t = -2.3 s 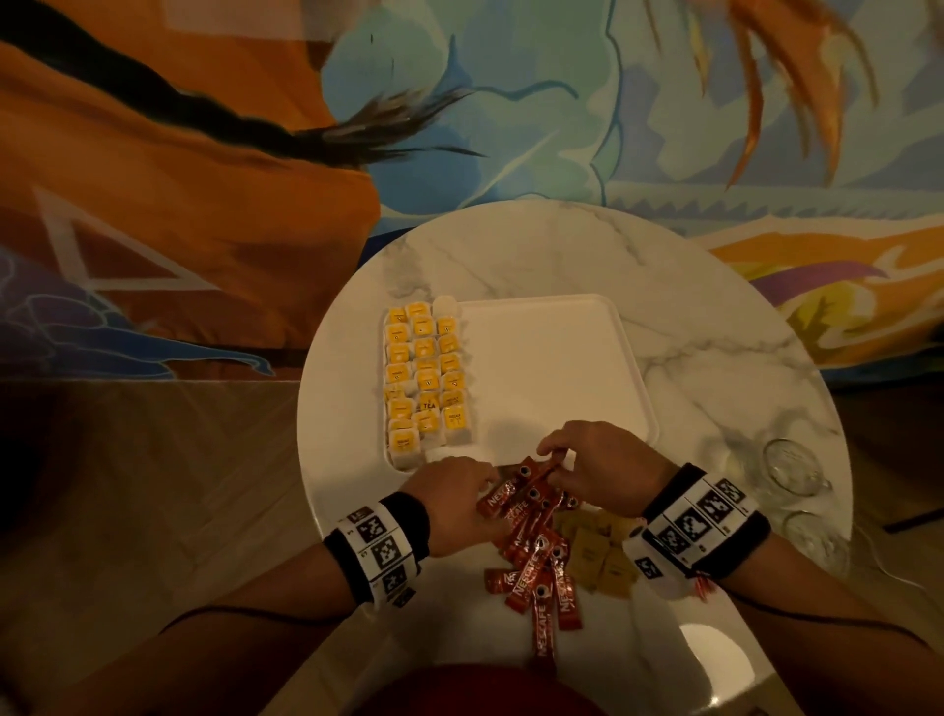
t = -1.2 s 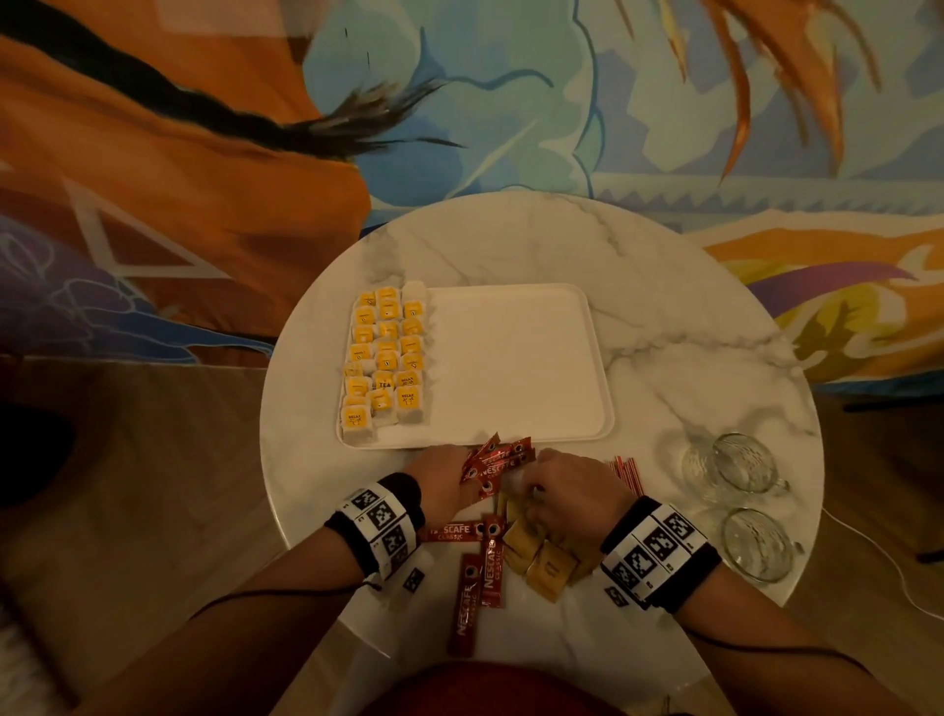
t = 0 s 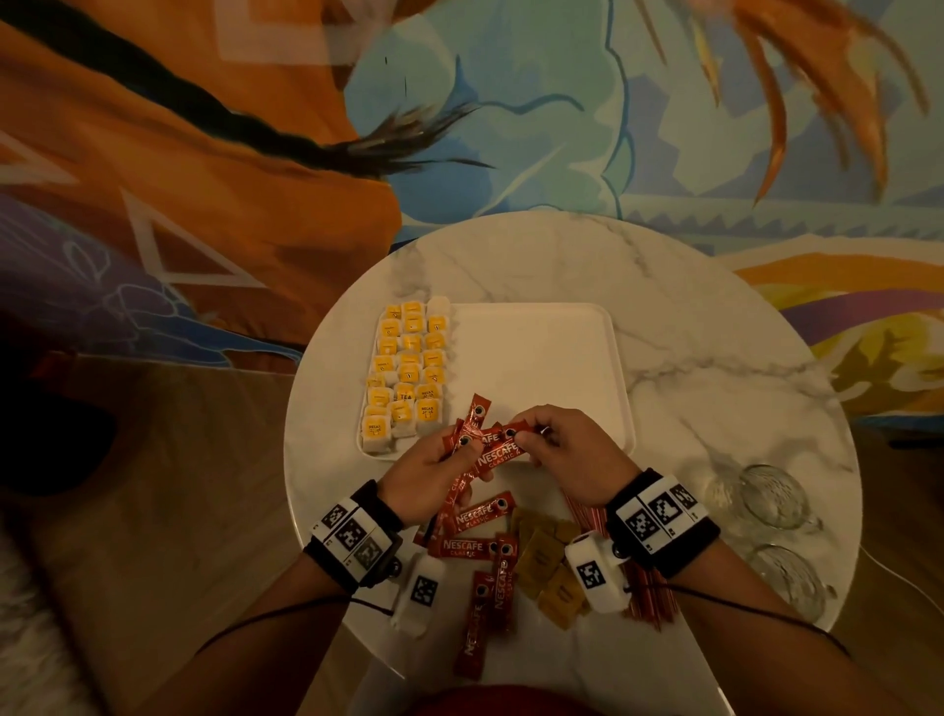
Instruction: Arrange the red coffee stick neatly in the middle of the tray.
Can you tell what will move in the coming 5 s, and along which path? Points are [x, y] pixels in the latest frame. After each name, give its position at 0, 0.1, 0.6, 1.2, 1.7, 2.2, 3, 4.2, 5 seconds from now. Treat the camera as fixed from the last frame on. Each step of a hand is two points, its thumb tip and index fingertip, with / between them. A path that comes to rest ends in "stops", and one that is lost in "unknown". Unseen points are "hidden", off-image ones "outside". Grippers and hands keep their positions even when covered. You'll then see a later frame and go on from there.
red Nescafe coffee stick: [501, 452] [498, 454] [501, 432] [490, 354] [478, 312] stops
red Nescafe coffee stick: hidden hidden hidden [436, 352] [418, 342] [426, 339] [466, 285] [471, 323] [474, 320]
red Nescafe coffee stick: hidden hidden hidden hidden hidden hidden [427, 363] [426, 365] [480, 342]
red Nescafe coffee stick: hidden hidden hidden [405, 450] [392, 444] [395, 432] stops
left hand: [480, 440]/[491, 444] [474, 437]/[486, 447] [472, 422]/[478, 427] [426, 374]/[436, 379] [411, 362]/[421, 368] [420, 355]/[432, 366] [423, 361]/[435, 367] [422, 367]/[431, 368] [428, 360]/[433, 374]
right hand: [518, 434]/[508, 434] [516, 438]/[506, 436] [516, 415]/[517, 418] [526, 349]/[519, 351] [501, 306]/[501, 316] [489, 294]/[491, 305] [498, 284]/[496, 285] [491, 310]/[500, 317] [507, 340]/[508, 340]

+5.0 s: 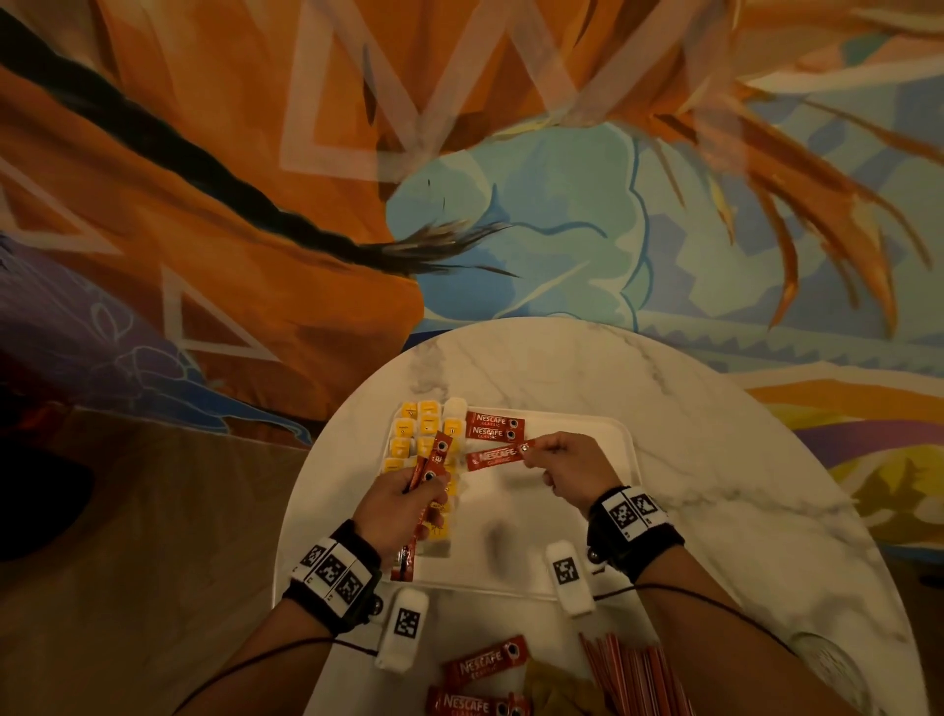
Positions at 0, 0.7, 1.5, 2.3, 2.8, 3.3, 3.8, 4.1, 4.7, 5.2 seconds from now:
red Nescafe coffee stick: [437, 461] [422, 465] [452, 490] [498, 464] [492, 455] stops
red Nescafe coffee stick: hidden hidden hidden [425, 510] [429, 516] [443, 518] [465, 491] [473, 495] [493, 472] [492, 468]
red Nescafe coffee stick: hidden hidden hidden hidden hidden [427, 506] [425, 496] [419, 491] [433, 514] [452, 512]
red Nescafe coffee stick: [404, 558] [396, 565] [408, 579] [400, 569] [403, 572] [410, 578] [404, 569] [403, 570] [417, 567] [410, 579]
left hand: [445, 476]/[448, 489] [434, 480]/[438, 489] [455, 503]/[469, 509] [432, 483]/[443, 493] [430, 500]/[444, 502] [444, 514]/[458, 510] [451, 496]/[461, 499] [441, 487]/[447, 496] [432, 527]/[452, 506] [446, 511]/[460, 510]
right hand: [527, 456]/[528, 456] [511, 456]/[517, 450] [466, 470]/[459, 475] [521, 465]/[524, 466] [510, 451]/[517, 452] [491, 453]/[492, 461] [492, 473]/[488, 475] [504, 495]/[503, 499] [512, 474]/[517, 472] [510, 458]/[524, 460]

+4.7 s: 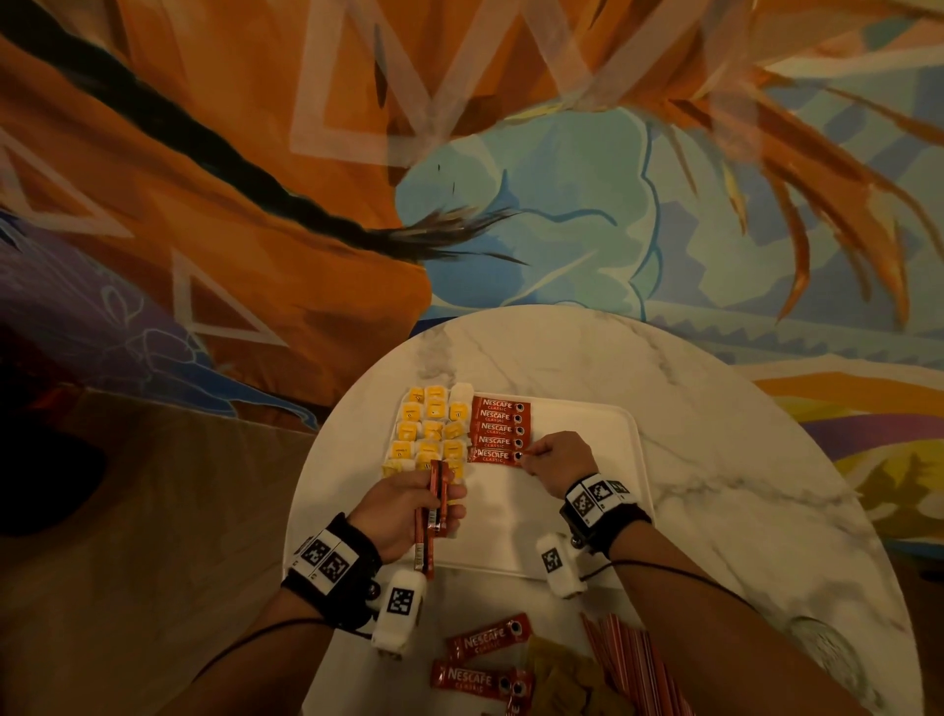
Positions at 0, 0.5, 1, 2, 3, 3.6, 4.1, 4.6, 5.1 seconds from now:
red Nescafe coffee stick: [440, 495] [458, 493] [479, 485] [500, 474] [497, 465] stops
red Nescafe coffee stick: [423, 546] [417, 557] [422, 563] [424, 541] [440, 524] [472, 484] [484, 475] [476, 510] [500, 480]
left hand: [439, 508]/[459, 488] [453, 493]/[467, 492] [463, 481]/[474, 488] [449, 485]/[448, 468] [439, 490]/[452, 460] [453, 489]/[458, 468] [466, 485]/[469, 493] [478, 503]/[479, 503] [461, 496]/[457, 487]
right hand: [518, 459]/[522, 457] [515, 443]/[529, 445] [500, 468]/[495, 471] [529, 476]/[529, 475] [471, 490]/[478, 499] [496, 474]/[481, 483] [514, 473]/[506, 468] [490, 501]/[490, 497] [525, 481]/[525, 481]

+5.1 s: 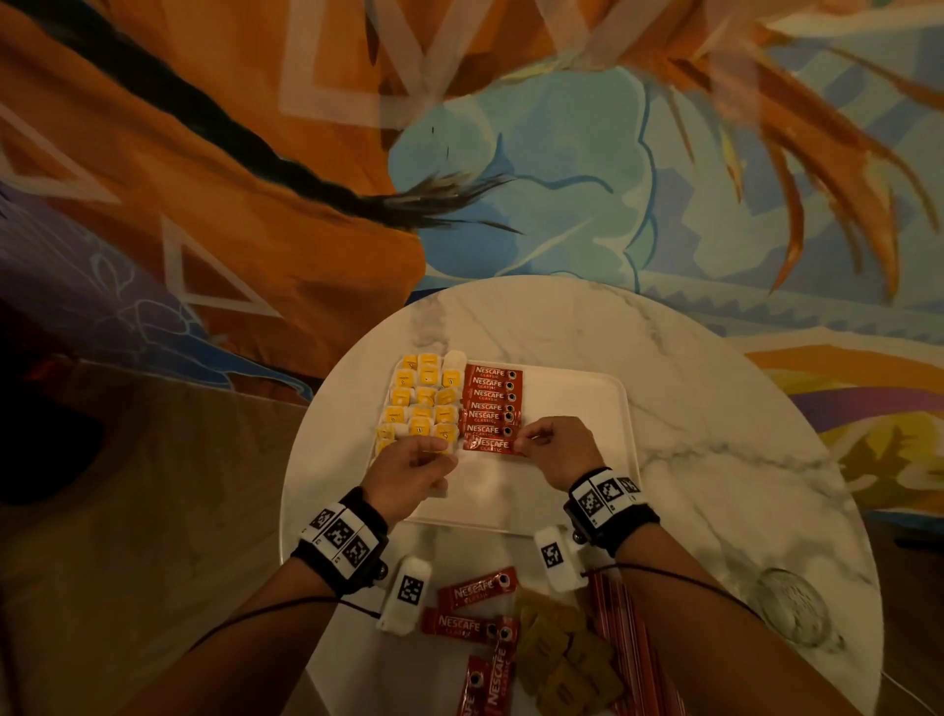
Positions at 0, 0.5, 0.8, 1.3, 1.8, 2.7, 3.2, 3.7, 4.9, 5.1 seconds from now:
red Nescafe coffee stick: [501, 666] [501, 666] [501, 666] [500, 685] [488, 655] [508, 581] [498, 580] [496, 510] [486, 460] [482, 461]
red Nescafe coffee stick: [474, 691] [474, 691] [474, 691] [474, 691] [474, 691] [474, 691] [474, 691] [456, 577] [449, 483] [454, 483]
red Nescafe coffee stick: [465, 626] [465, 626] [465, 626] hidden hidden hidden [474, 674] [439, 590] [413, 474] [416, 470]
red Nescafe coffee stick: [478, 588] [478, 588] [478, 588] hidden hidden [467, 625] hidden hidden hidden hidden
left hand: [452, 457]/[448, 449] [449, 491]/[448, 480] [469, 594]/[469, 553] [473, 620]/[469, 605] [466, 610]/[467, 578] [485, 654]/[442, 657] outside/[464, 678] [451, 594]/[432, 620] [430, 486]/[425, 509] [438, 484]/[430, 505]
right hand: [515, 444]/[515, 444] [502, 433]/[518, 434] [483, 504]/[487, 498] [504, 666]/[491, 646] [506, 646]/[497, 634] [525, 575]/[524, 567] [517, 574]/[516, 566] [520, 515]/[517, 511] [497, 451]/[512, 459] [481, 445]/[488, 473]

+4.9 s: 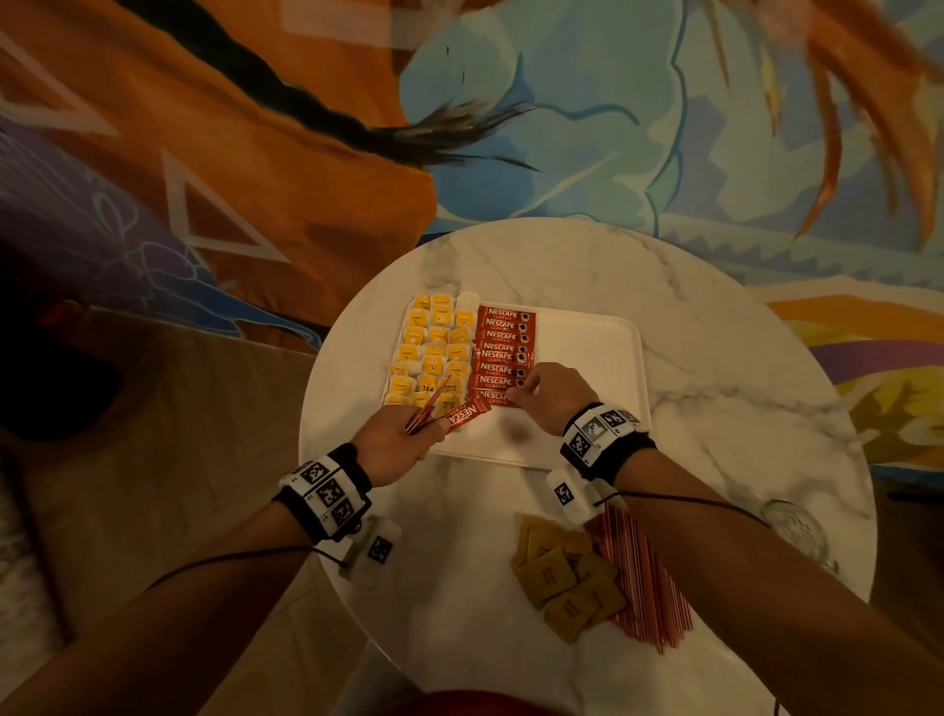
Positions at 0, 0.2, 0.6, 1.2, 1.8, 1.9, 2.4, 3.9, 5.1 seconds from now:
red Nescafe coffee stick: [463, 415] [468, 414] [477, 414] [489, 443] [491, 396] [491, 395] [500, 422] hidden [499, 406]
red Nescafe coffee stick: [428, 406] [431, 402] [459, 410] [452, 382] [437, 371] [433, 371] [424, 368] [486, 400] [496, 418]
left hand: [445, 419]/[439, 440] [452, 417]/[444, 436] [474, 419]/[478, 433] [469, 401]/[469, 421] [457, 392]/[465, 397] [455, 391]/[462, 396] [438, 374]/[448, 402] [475, 418]/[469, 413] [445, 412]/[458, 408]
right hand: [510, 388]/[525, 396] [496, 379]/[501, 408] [494, 392]/[490, 400] [479, 414]/[471, 386] [505, 394]/[506, 403] [515, 392]/[513, 393] [525, 418]/[529, 418] [514, 390]/[512, 389] [512, 416]/[521, 421]

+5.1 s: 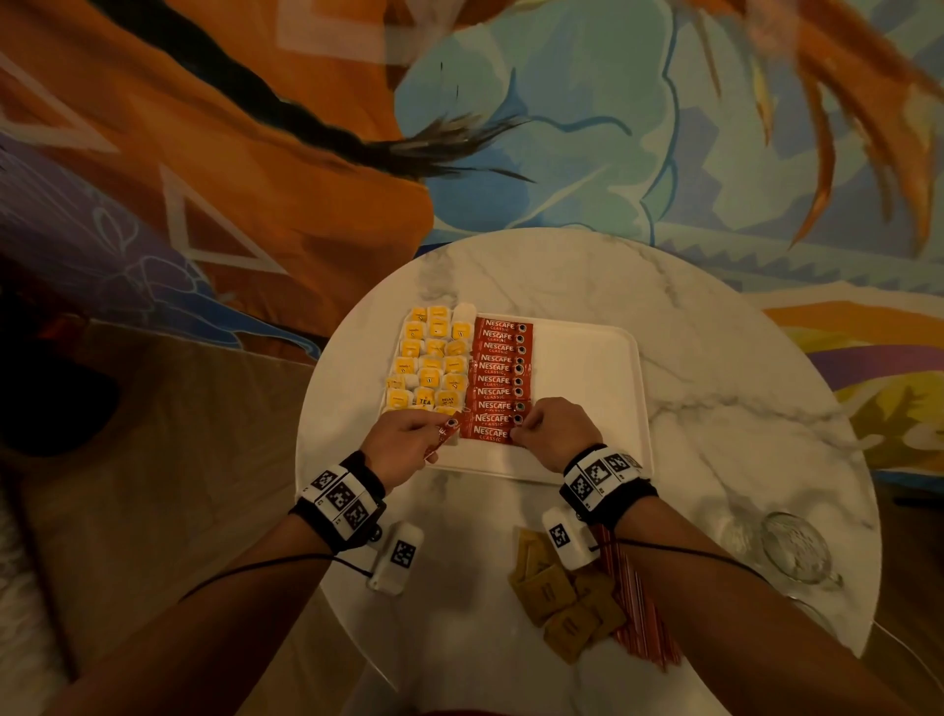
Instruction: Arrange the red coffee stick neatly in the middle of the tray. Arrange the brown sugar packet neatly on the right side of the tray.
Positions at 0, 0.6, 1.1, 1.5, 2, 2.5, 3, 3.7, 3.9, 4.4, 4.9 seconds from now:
red Nescafe coffee stick: [447, 427] [466, 439] [478, 436] [495, 460] [493, 451] stops
bunch of brown sugar packets: [555, 582] [555, 582] [555, 582] [555, 582] [555, 582] [555, 582] [555, 582] [561, 580] [561, 581] [557, 560] [538, 513]
left hand: [442, 426]/[455, 421] [459, 446]/[468, 425] [459, 434]/[461, 430] [463, 456]/[471, 456] [468, 450]/[471, 446] [471, 445]/[471, 441] [475, 446]/[473, 444] [554, 591]/[547, 530] [557, 604]/[550, 541] [546, 579]/[545, 567] [534, 511]/[539, 511]
right hand: [510, 428]/[519, 433] [483, 434]/[480, 435] [504, 428]/[504, 431] [518, 452]/[516, 452] [509, 446]/[516, 449] [511, 438]/[525, 433] [513, 434]/[525, 436] [568, 553]/[568, 524] [575, 588]/[576, 560] [563, 564]/[563, 561] [555, 509]/[555, 505]

